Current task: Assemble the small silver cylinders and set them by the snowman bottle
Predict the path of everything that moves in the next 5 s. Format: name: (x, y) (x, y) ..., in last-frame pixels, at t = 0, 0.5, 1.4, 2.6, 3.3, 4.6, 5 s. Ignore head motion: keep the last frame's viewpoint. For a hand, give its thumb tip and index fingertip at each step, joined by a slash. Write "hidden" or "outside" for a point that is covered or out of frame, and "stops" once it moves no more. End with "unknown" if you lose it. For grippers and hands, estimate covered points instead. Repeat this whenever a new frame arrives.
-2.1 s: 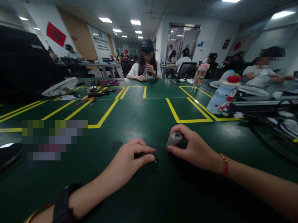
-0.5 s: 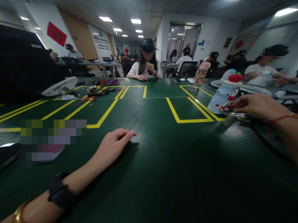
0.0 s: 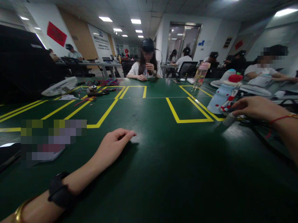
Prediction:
small silver cylinder motor: (229, 120) (229, 120) (222, 117) (163, 152) (160, 155) hidden (237, 120)
left hand: (134, 132)/(136, 135) (135, 132)/(136, 135) (135, 132)/(137, 136) (136, 134)/(137, 137) (160, 153)/(165, 148) (139, 137)/(140, 134) (152, 151)/(154, 154)
right hand: (233, 113)/(233, 109) (235, 114)/(231, 110) (224, 113)/(228, 113) (166, 147)/(163, 142) (160, 169)/(162, 138) (209, 113)/(219, 108) (192, 120)/(194, 114)

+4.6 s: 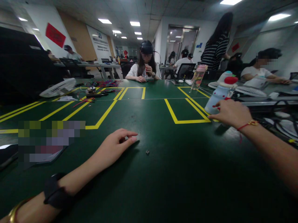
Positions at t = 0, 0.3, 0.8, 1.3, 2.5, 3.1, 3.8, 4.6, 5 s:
small silver cylinder motor: hidden (232, 121) (232, 121) (232, 121) (232, 121) (232, 121) (155, 153) (160, 147) (156, 149)
tiny metal gear: (148, 152) hidden hidden hidden hidden hidden (157, 150) hidden hidden
left hand: (137, 138)/(139, 135) (150, 151)/(153, 154) (153, 156)/(153, 158) (136, 137)/(137, 134) (133, 135)/(133, 133) (130, 133)/(131, 132) (141, 142)/(145, 137) (145, 150)/(152, 140) (151, 151)/(155, 142)
right hand: (206, 114)/(216, 109) (189, 120)/(192, 115) (153, 165)/(154, 159) (159, 152)/(155, 153) unknown

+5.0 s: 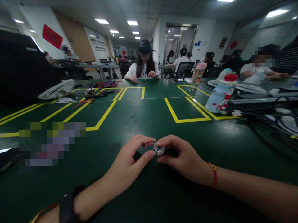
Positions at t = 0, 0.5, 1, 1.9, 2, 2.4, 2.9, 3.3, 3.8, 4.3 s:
small silver cylinder motor: (159, 149) (161, 153) (191, 123) (230, 117) (230, 117) (230, 117) (230, 117) (230, 117) (228, 119) (188, 126)
left hand: (153, 151)/(157, 142) (153, 145)/(155, 145) (146, 150)/(146, 142) (127, 140)/(130, 140) (128, 139)/(130, 140) (128, 140)/(129, 140) (127, 140)/(129, 140) (127, 140)/(129, 140) stops
right hand: (160, 163)/(159, 145) (162, 165)/(157, 145) (188, 128)/(191, 118) (169, 141)/(168, 140) (195, 120)/(193, 120) (232, 111)/(233, 112) (234, 111)/(235, 111) (232, 112)/(237, 113) (231, 115)/(235, 113) (195, 129)/(193, 119)

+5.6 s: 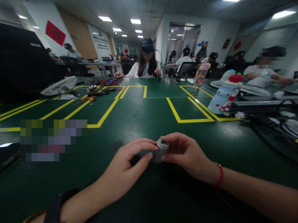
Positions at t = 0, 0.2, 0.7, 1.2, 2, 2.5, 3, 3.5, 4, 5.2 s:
small silver cylinder motor: (161, 149) (159, 159) (160, 159) (162, 158) (215, 130) (234, 120) stops
tiny metal gear: hidden (159, 154) hidden hidden (154, 163) hidden hidden hidden hidden hidden
left hand: (151, 155)/(159, 149) (156, 155)/(160, 145) (158, 152)/(161, 153) (155, 163)/(156, 161) (132, 136)/(134, 134) stops
right hand: (165, 163)/(162, 141) (160, 174)/(159, 143) (160, 174)/(156, 147) (163, 173)/(158, 152) unknown

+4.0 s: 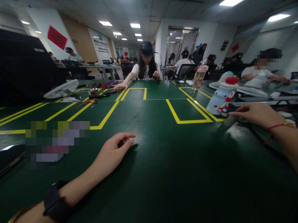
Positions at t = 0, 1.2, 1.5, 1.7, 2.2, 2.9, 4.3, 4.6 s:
small silver cylinder motor: (230, 121) (232, 120) (215, 121) (174, 144) (165, 159) (159, 155) hidden (230, 118)
tiny metal gear: hidden hidden hidden hidden hidden (160, 152) (152, 162) (152, 162)
left hand: (134, 138)/(135, 136) (133, 138)/(134, 136) (134, 138)/(136, 137) (139, 143)/(142, 139) (156, 163)/(164, 152) (153, 157)/(159, 153) (130, 134)/(131, 136) (130, 135)/(131, 137)
right hand: (230, 114)/(236, 114) (228, 120)/(236, 115) (213, 122)/(220, 116) (179, 145)/(181, 132) (166, 142)/(159, 154) (159, 170)/(160, 148) (220, 115)/(234, 108) (160, 162)/(154, 150)

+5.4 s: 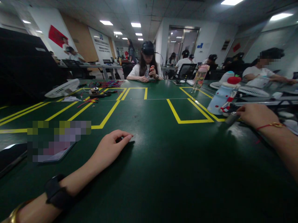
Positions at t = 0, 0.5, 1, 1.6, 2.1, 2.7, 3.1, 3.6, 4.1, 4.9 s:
small silver cylinder motor: (232, 118) (232, 118) (232, 118) (232, 118) (228, 118) (164, 156) (164, 156) (166, 157) (186, 127) (236, 119)
tiny metal gear: hidden hidden hidden hidden hidden hidden hidden (153, 153) (157, 164) (157, 164)
left hand: (132, 135)/(133, 138) (132, 136)/(132, 138) (134, 136)/(133, 138) (133, 136)/(132, 138) (133, 136)/(132, 137) (134, 136)/(134, 137) (165, 153)/(167, 152) (153, 152)/(154, 153) (147, 147)/(148, 147) (139, 139)/(139, 146)
right hand: (237, 113)/(237, 114) (233, 112)/(236, 112) (233, 110)/(237, 111) (235, 111)/(238, 113) (227, 116)/(233, 114) (167, 168)/(164, 156) (163, 171)/(164, 150) (166, 169)/(161, 152) (182, 131)/(184, 119) (162, 161)/(155, 146)

